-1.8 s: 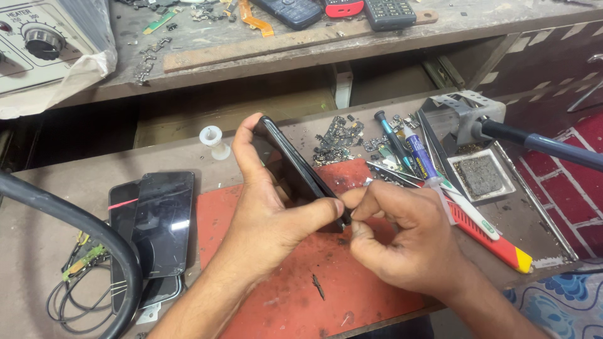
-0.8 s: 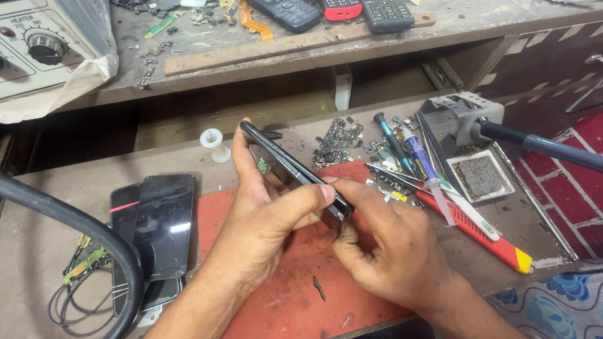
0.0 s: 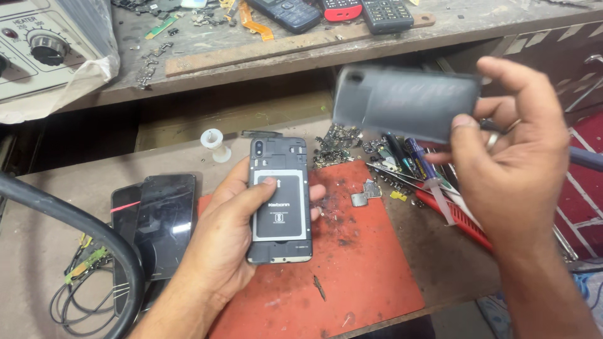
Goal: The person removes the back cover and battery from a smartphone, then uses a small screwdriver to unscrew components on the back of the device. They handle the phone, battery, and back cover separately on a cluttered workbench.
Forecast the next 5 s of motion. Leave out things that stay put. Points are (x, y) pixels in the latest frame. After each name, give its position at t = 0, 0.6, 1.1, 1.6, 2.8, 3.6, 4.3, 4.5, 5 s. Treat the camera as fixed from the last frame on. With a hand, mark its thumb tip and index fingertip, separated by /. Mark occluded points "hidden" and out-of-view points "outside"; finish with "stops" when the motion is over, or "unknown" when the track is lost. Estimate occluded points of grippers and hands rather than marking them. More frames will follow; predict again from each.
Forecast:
black smartphone: (280, 200) (236, 171) (261, 188) (254, 162) (276, 167) (311, 195) (312, 199) stops
black phone back cover: (407, 104) (334, 135) (310, 150) stops
black battery with white border: (280, 205) (234, 179) (263, 196) (265, 177) (284, 181) (322, 194) stops
left hand: (270, 180)/(289, 153) (222, 154)/(242, 128) (242, 165)/(261, 139) (237, 151)/(246, 128) (257, 156)/(265, 133) (285, 230)/(266, 169) (296, 234)/(267, 181) stops
right hand: (458, 120)/(474, 73) (376, 131)/(374, 112) (346, 133)/(351, 117) (346, 189)/(346, 181) (387, 234)/(356, 202) (344, 227)/(347, 129) (364, 215)/(384, 142) (387, 198)/(388, 154) (363, 195)/(374, 137)

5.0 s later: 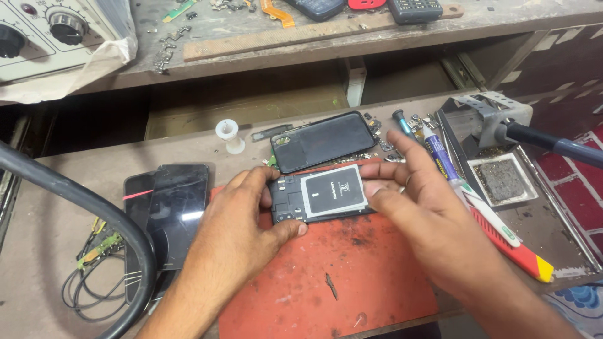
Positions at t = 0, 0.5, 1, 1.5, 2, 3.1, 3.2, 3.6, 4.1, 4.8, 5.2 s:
black smartphone: (321, 196) (330, 203) (387, 196) (387, 196) (387, 196) (387, 196) (387, 196) (387, 196) (387, 196) (327, 194) (326, 192)
black battery with white border: (334, 191) (351, 167) (335, 126) (344, 133) hidden hidden (324, 134) stops
small teal and black screwdriver: (404, 126) (404, 126) (404, 126) (404, 126) (404, 126) (404, 126) (404, 126) (429, 144) (443, 117) (389, 123) (376, 125)
left hand: (306, 230)/(276, 175) (325, 212)/(323, 137) (328, 152)/(317, 132) (331, 149)/(331, 133) (375, 165)/(380, 139) (369, 159)/(378, 133) (380, 157)/(400, 135) (385, 118)/(401, 114) (402, 98)/(414, 91) (332, 218)/(326, 166) (338, 219)/(330, 165)
right hand: (376, 191)/(389, 131) (383, 169)/(453, 68) (513, 151)/(555, 90) (543, 170)/(549, 139) (541, 184)/(539, 183) (511, 179)/(508, 187) (501, 184)/(498, 184) (456, 156)/(457, 137) (414, 127)/(420, 100) (384, 137)/(422, 89) (371, 142)/(402, 94)

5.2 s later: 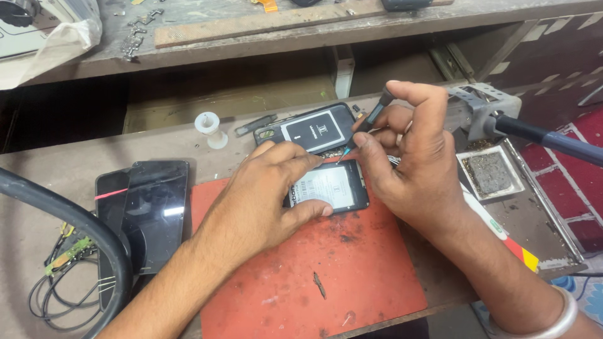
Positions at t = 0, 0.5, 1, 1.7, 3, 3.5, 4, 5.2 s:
black smartphone: (316, 189) (317, 191) (317, 189) (317, 188) (316, 188) (317, 188) (317, 188) (345, 187)
small teal and black screwdriver: (368, 121) (349, 135) (348, 122) (354, 132) (353, 132) (354, 133) (358, 128) (381, 121)
left hand: (328, 217)/(320, 161) (327, 217)/(321, 165) (332, 216)/(323, 161) (330, 216)/(323, 160) (330, 215)/(323, 164) (331, 216)/(324, 162) (330, 214)/(325, 163) (338, 167)/(338, 160)
right hand: (362, 137)/(394, 87) (342, 131)/(364, 108) (349, 131)/(360, 102) (364, 124)/(371, 101) (359, 122)/(368, 105) (363, 127)/(375, 104) (358, 127)/(374, 102) (395, 107)/(415, 81)

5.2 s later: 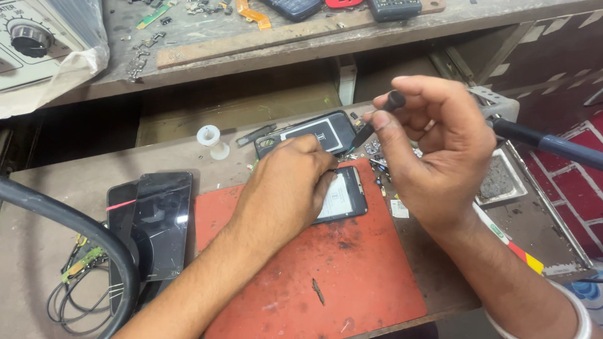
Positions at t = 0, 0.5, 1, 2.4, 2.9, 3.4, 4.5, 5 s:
small teal and black screwdriver: (367, 131) (373, 131) (370, 130) (365, 136) (365, 136) (373, 134) (359, 143) (355, 147)
left hand: (330, 176)/(330, 169) (331, 176)/(330, 174) (322, 181)/(329, 162) (323, 170)/(326, 163) (325, 170)/(326, 161) (315, 165)/(325, 154) (322, 170)/(325, 171) (317, 174)/(326, 171)
right hand: (381, 116)/(397, 91) (386, 115)/(409, 86) (385, 115)/(419, 78) (381, 116)/(421, 65) (381, 118)/(420, 69) (387, 115)/(433, 64) (374, 128)/(387, 107) (367, 134)/(380, 123)

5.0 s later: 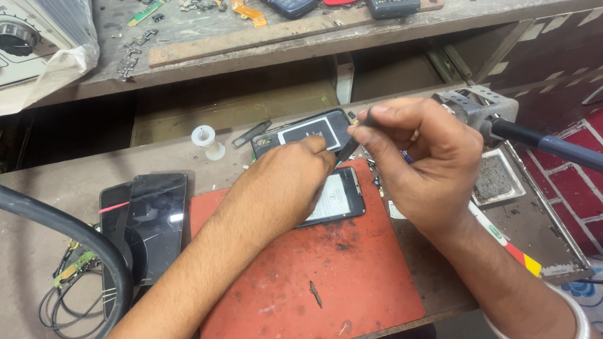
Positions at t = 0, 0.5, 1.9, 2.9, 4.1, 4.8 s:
black smartphone: (332, 198) (332, 198) (315, 202) (315, 202) (315, 202) (294, 211)
small teal and black screwdriver: (351, 146) (351, 139) (387, 123) (387, 118) (361, 128) (301, 148)
left hand: (313, 174)/(321, 170) (320, 171)/(320, 170) (326, 170)/(332, 160) (328, 132)/(339, 122) (297, 175)/(302, 149) (297, 246)/(282, 180)
right hand: (363, 132)/(376, 122) (353, 137)/(368, 105) (389, 111)/(426, 83) (389, 109)/(423, 87) (357, 138)/(386, 86) (296, 153)/(317, 115)

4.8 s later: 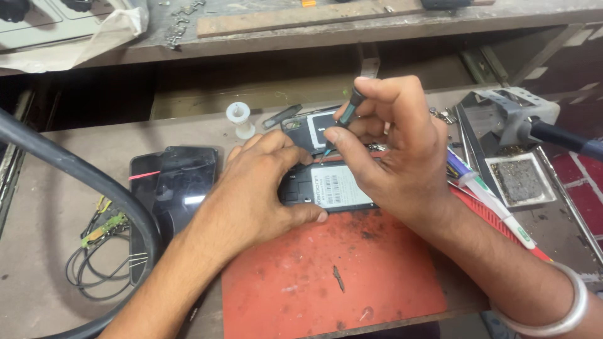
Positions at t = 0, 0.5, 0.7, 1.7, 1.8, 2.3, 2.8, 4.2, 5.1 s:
small teal and black screwdriver: (342, 122) (343, 124) (341, 124) (335, 129) (332, 130) (342, 127) (336, 130) stops
left hand: (321, 223)/(312, 157) (322, 223)/(312, 158) (323, 219)/(313, 158) (323, 208)/(306, 163) stops
right hand: (335, 128)/(364, 90) (335, 128)/(364, 91) (332, 129)/(358, 88) (326, 134)/(339, 99) (328, 132)/(336, 99) (340, 127)/(353, 96) (335, 133)/(345, 100) (335, 125)/(348, 96) (344, 123)/(349, 92)

